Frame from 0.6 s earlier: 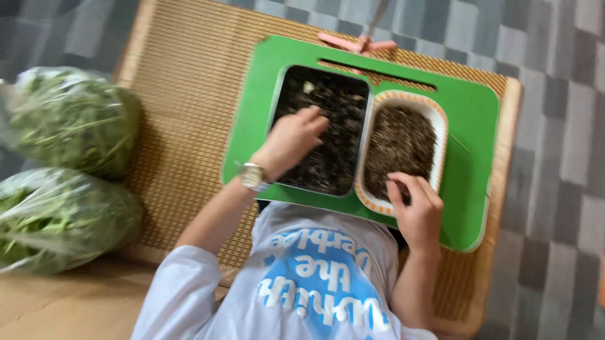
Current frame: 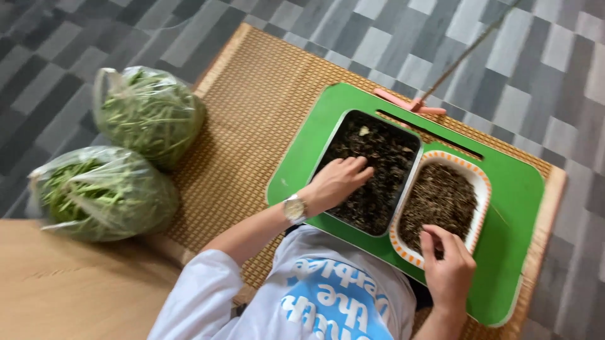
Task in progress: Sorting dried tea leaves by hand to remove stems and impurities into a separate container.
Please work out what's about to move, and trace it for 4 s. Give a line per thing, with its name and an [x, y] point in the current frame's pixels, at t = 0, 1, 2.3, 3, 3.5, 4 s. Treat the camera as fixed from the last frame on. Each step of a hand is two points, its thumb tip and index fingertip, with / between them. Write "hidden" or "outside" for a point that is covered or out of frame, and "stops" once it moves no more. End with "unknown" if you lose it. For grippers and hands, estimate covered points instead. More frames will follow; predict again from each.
left hand: [355, 180]/[366, 169] [346, 179]/[348, 173] [346, 162]/[349, 158] [350, 159]/[349, 162] [349, 159]/[349, 163] [353, 165]/[343, 164]

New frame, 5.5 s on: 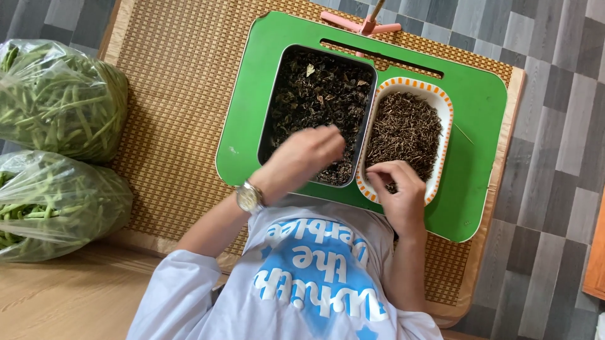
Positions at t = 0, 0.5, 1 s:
small dried tea stem: [368, 172] [399, 168] [398, 168]
left hand: [342, 150]/[336, 146] [297, 84]/[300, 74] [300, 86]/[302, 71]
right hand: [366, 171]/[369, 171] [399, 170]/[409, 170] [397, 169]/[407, 171]

